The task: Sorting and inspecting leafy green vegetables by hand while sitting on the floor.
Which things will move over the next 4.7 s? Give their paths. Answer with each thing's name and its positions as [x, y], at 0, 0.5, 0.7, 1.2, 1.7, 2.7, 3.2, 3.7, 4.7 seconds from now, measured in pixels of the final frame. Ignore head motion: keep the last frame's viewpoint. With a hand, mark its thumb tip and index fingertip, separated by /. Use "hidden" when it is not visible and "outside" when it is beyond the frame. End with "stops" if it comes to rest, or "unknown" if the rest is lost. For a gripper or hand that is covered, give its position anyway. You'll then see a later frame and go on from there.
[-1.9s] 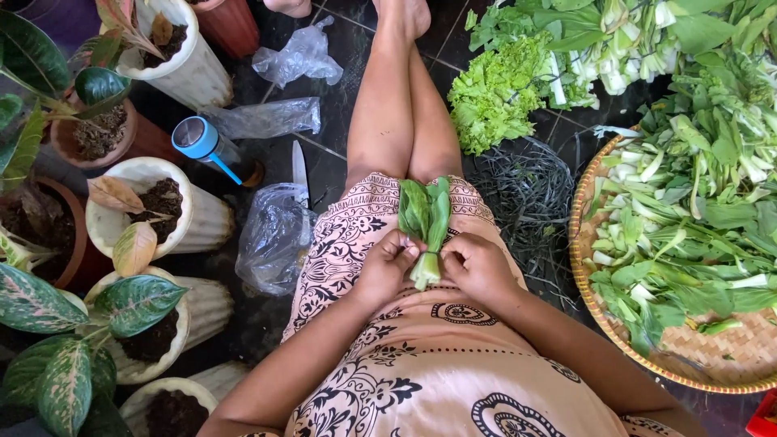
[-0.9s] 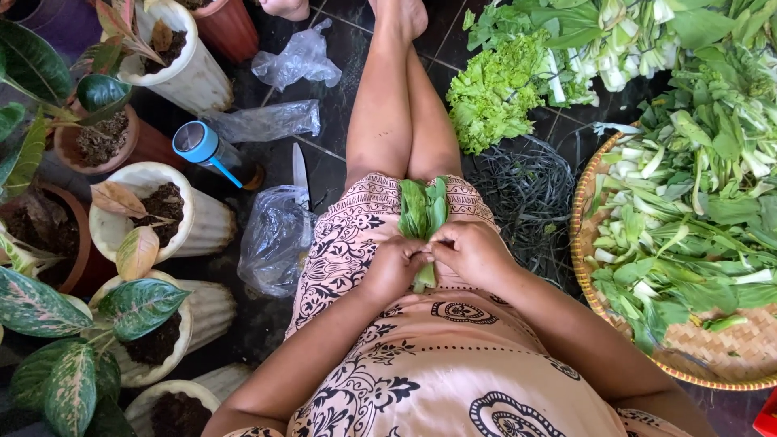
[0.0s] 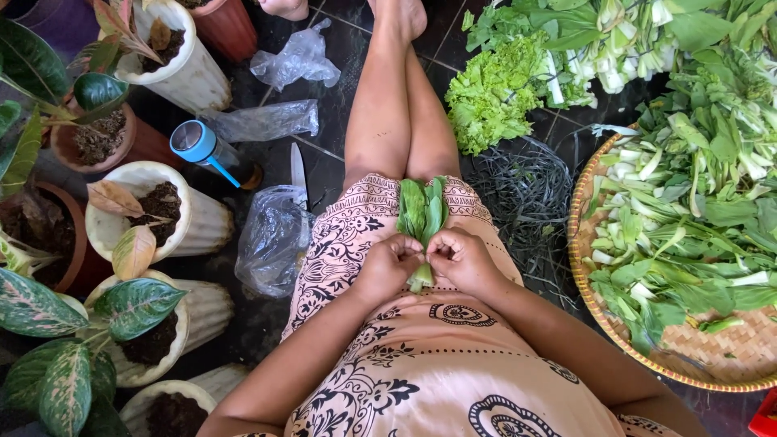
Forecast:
left hand: [419, 261]/[420, 253] [416, 261]/[408, 241] [416, 263]/[408, 239] [416, 259]/[403, 230] [417, 260]/[402, 229] [417, 260]/[416, 256] stops

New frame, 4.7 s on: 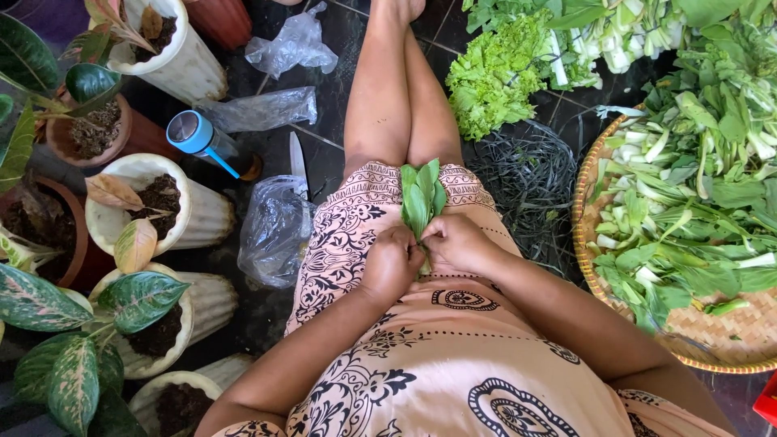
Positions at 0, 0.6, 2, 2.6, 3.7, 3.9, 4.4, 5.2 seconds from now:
left hand: [415, 249]/[412, 247] [414, 248]/[411, 249] [422, 265]/[429, 246] [416, 260]/[420, 242] [421, 253]/[427, 238] stops
right hand: [425, 245]/[422, 241] [446, 241]/[440, 229] [519, 214]/[522, 201] [649, 229]/[683, 239] [679, 241]/[664, 219] [646, 239]/[638, 214] outside [645, 209]/[662, 207]

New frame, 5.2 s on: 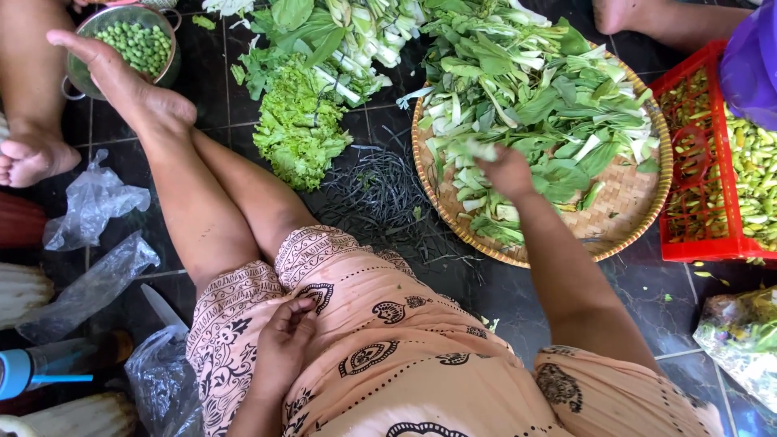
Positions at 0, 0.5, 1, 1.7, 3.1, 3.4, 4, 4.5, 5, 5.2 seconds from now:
bunch of bok choy: hidden hidden hidden hidden [506, 214] [405, 253] [357, 265] [302, 276] [292, 275] [300, 272]
left hand: [311, 322]/[312, 305] [309, 320]/[312, 303] [306, 321]/[308, 304] [306, 319]/[308, 302] [326, 314]/[324, 288] [350, 261]/[340, 230] [304, 280]/[318, 251] [279, 267]/[321, 265] [289, 324]/[307, 295] [317, 328]/[318, 308]
right hand: [477, 163]/[490, 151] [564, 155]/[568, 157] [525, 178]/[522, 163] [520, 168]/[521, 159] [519, 179]/[513, 184] [400, 235]/[395, 220] [344, 258]/[337, 254] [296, 296]/[290, 267] [283, 358]/[261, 343] [301, 331]/[291, 328]

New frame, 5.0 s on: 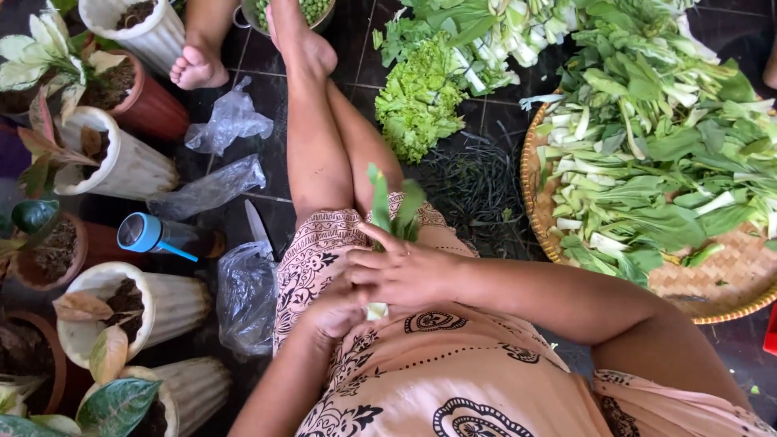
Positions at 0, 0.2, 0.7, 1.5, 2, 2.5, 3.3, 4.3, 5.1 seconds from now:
bunch of bok choy: [388, 235] [390, 237] [380, 249] [352, 236] [362, 233] [422, 204] [416, 237] [385, 222] [376, 226]
left hand: [374, 277]/[393, 259] [391, 292]/[395, 275] [395, 274]/[393, 272] [370, 249]/[372, 238] [385, 259]/[379, 246] [435, 272]/[410, 214] [417, 273]/[402, 238] [397, 257]/[392, 257] [392, 250]/[392, 246]
right hand: [361, 306]/[347, 285] [377, 289]/[369, 284] [395, 257]/[380, 218] [410, 261]/[401, 244] [480, 211]/[483, 208] [444, 209]/[436, 185] [425, 217]/[393, 260] [397, 246]/[390, 226] [399, 281]/[387, 278]

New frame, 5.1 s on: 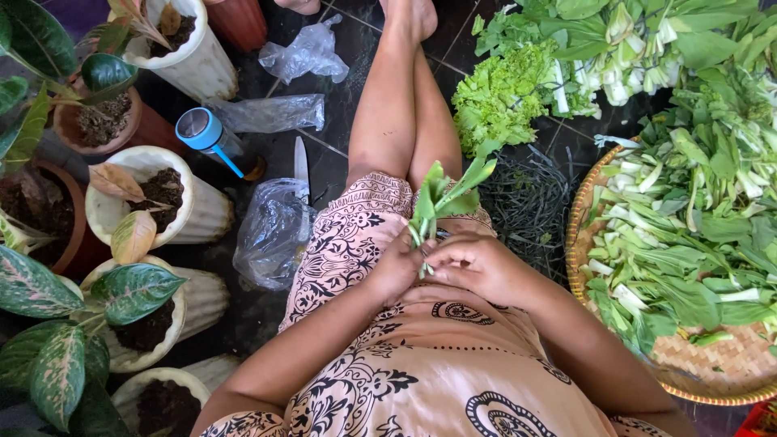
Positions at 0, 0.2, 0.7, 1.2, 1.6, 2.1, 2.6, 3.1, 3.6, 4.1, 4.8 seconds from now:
bunch of bok choy: [432, 210] [428, 207] [421, 204] [423, 211] [425, 213] [439, 213] [447, 218] [445, 222] [443, 220] [440, 227] [438, 232]
thin black tie strip: hidden hidden hidden [455, 268] [443, 276] [438, 253] [440, 246] [435, 242] [428, 240] [432, 251] [438, 258]
left hand: [436, 239]/[435, 236] [433, 236]/[430, 238] [431, 230]/[432, 232] [427, 235]/[426, 238] [417, 226]/[435, 238] [403, 210]/[446, 219] [428, 243]/[435, 234] [429, 255]/[448, 245] [423, 247]/[426, 241] [426, 264]/[430, 256] [434, 278]/[435, 281]
right hand: [442, 270]/[431, 263] [465, 248]/[456, 234] [445, 226]/[440, 216] [436, 257]/[432, 251] [434, 260]/[429, 251] [434, 259]/[437, 246] [445, 251]/[442, 242] [437, 254]/[431, 249] [436, 251]/[428, 248] [444, 261]/[441, 245] [438, 266]/[439, 260]

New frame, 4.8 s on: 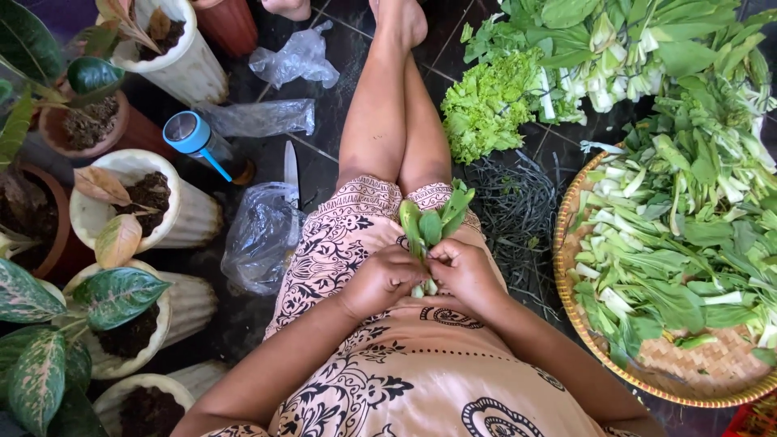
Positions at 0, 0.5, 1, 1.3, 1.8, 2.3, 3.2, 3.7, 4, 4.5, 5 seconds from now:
thin black tie strip: [427, 259] [421, 266] [416, 261] [412, 258] [413, 258] [412, 260] [416, 257] [409, 261] [414, 260] [413, 263] [419, 259]
left hand: [423, 278]/[424, 281] [417, 270]/[418, 247] [417, 268]/[414, 270] [411, 267]/[413, 264] [408, 273]/[408, 243] [403, 267]/[400, 234] [397, 266]/[396, 275] [392, 242]/[392, 258] [395, 241]/[395, 255] [398, 238]/[401, 247] [417, 269]/[411, 258]

